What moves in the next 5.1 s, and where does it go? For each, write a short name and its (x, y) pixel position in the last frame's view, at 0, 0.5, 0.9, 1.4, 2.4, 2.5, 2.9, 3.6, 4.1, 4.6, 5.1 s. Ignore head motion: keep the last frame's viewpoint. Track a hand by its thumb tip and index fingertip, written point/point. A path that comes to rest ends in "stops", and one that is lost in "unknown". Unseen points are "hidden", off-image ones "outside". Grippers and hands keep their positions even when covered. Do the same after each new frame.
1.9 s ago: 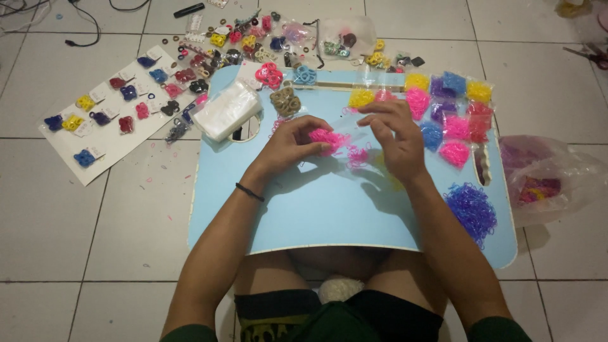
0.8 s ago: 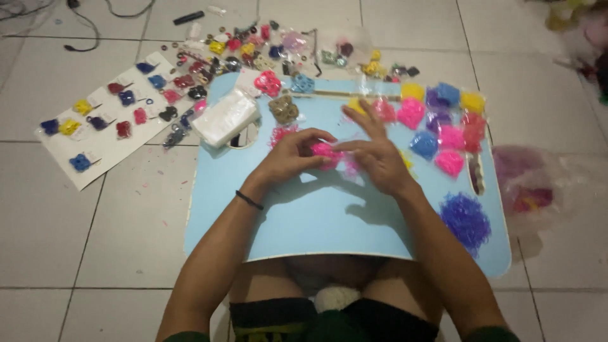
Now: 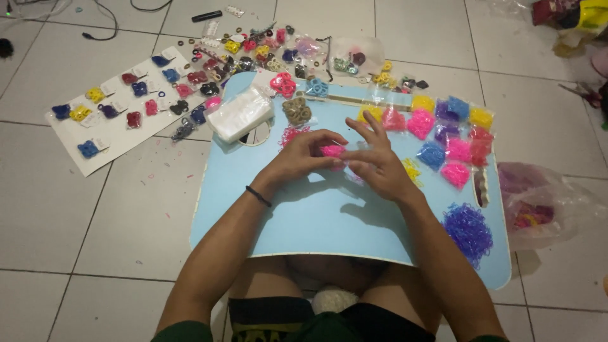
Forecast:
left hand: (338, 165)/(344, 142) (338, 163)/(344, 140) (337, 164)/(343, 140) (337, 164)/(342, 139) (343, 170)/(349, 144) (344, 169)/(349, 143) (343, 167)/(345, 142) (335, 151)/(334, 130) (335, 153)/(334, 131) (339, 165)/(342, 146) (341, 171)/(347, 151)
right hand: (351, 162)/(339, 162) (357, 157)/(343, 163) (360, 154)/(341, 149) (361, 154)/(346, 162) (358, 162)/(340, 153) (355, 164)/(339, 152) (360, 155)/(360, 159) (370, 148)/(369, 142) (369, 137)/(370, 139) (382, 140)/(365, 145) (360, 160)/(344, 167)

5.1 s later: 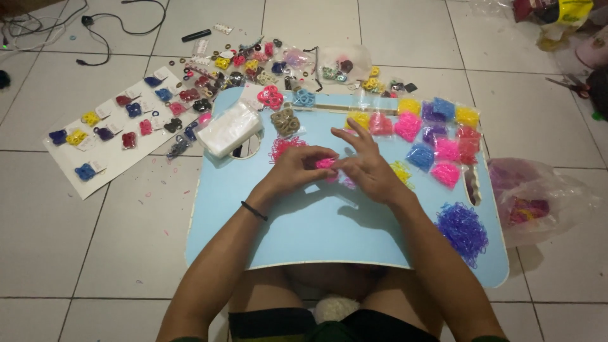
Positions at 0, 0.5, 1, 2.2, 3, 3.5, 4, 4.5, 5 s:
small clear bag of pink rubber bands: (327, 167) (327, 169) (328, 173) (330, 170) (340, 162) (336, 155) (332, 153) (324, 152) (329, 160)
left hand: (329, 175)/(334, 156) (330, 178)/(335, 158) (333, 182)/(340, 164) (334, 183)/(338, 167) (333, 167)/(331, 157) (332, 166)/(329, 153) (329, 165)/(330, 150) (323, 162)/(321, 148) (325, 169)/(325, 154)
right hand: (346, 164)/(332, 171) (335, 174)/(330, 168) (334, 172)/(337, 172) (346, 165)/(335, 168) (342, 165)/(342, 156) (340, 172)/(340, 163) (373, 157)/(371, 144) (361, 168)/(363, 166) (345, 132)/(341, 131)

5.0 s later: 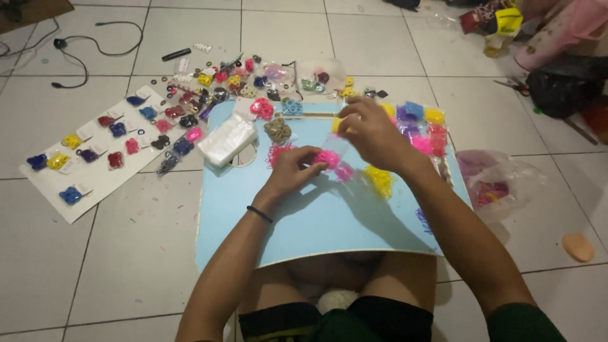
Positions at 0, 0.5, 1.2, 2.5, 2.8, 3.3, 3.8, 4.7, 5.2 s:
left hand: (327, 167)/(325, 154) (321, 160)/(320, 149) (323, 164)/(320, 152) (327, 176)/(327, 161) (327, 176)/(328, 163) (326, 176)/(327, 162) (326, 174)/(327, 162) (315, 162)/(314, 152) (317, 165)/(316, 155)
right hand: (343, 133)/(340, 132) (363, 173)/(361, 167) (358, 164)/(357, 159) (341, 149)/(330, 160) (340, 152)/(332, 165) (338, 160)/(343, 166) (341, 157)/(344, 167) (336, 174)/(338, 168) (352, 148)/(353, 147)

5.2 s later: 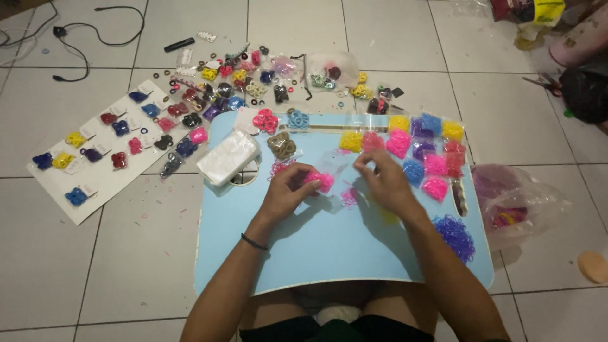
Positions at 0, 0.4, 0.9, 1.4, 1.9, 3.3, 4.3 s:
left hand: (319, 187)/(317, 175) (319, 187)/(318, 173) (312, 178)/(311, 165) (313, 179)/(311, 166) (313, 180)/(311, 167) (316, 179)/(313, 167) (310, 181)/(306, 169)
right hand: (357, 168)/(358, 167) (349, 153)/(344, 153) (338, 182)/(338, 168) (357, 171)/(355, 162) (352, 155)/(352, 152) (349, 186)/(344, 173) (370, 171)/(362, 160)

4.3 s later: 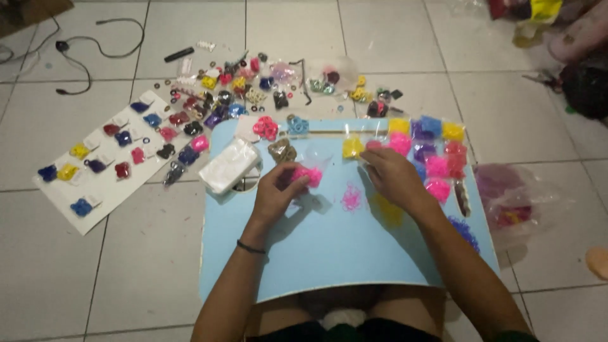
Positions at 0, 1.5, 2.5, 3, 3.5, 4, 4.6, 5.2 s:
small clear bag of pink rubber bands: (308, 176) (325, 188) (320, 181) (326, 188) (326, 190) (319, 182) stops
left hand: (309, 181)/(304, 169) (325, 196)/(324, 181) (320, 189)/(319, 175) (325, 197)/(327, 182) (327, 200)/(329, 183) (322, 190)/(321, 173) stops
right hand: (369, 169)/(361, 158) (349, 165)/(343, 162) (356, 191)/(357, 189) (340, 171)/(338, 171) (337, 180)/(332, 173) (364, 187)/(362, 182) (355, 195)/(353, 189) (348, 173)/(341, 169)

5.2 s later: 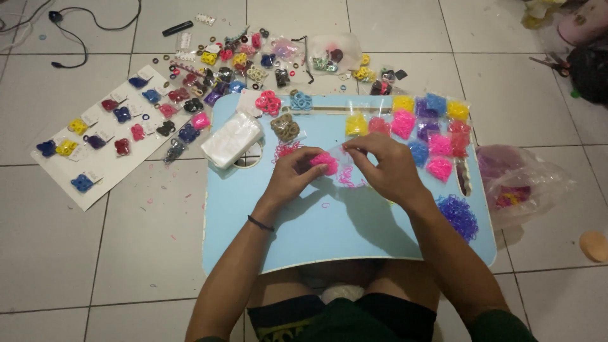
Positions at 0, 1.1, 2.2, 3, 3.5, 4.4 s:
left hand: (326, 172)/(326, 154) (324, 165)/(320, 149) (324, 172)/(325, 154) (331, 183)/(335, 164) stops
right hand: (354, 150)/(347, 146) (344, 179)/(341, 172) (349, 149)/(334, 157) (335, 174)/(334, 172) (336, 195)/(336, 183) (335, 185)/(329, 176)

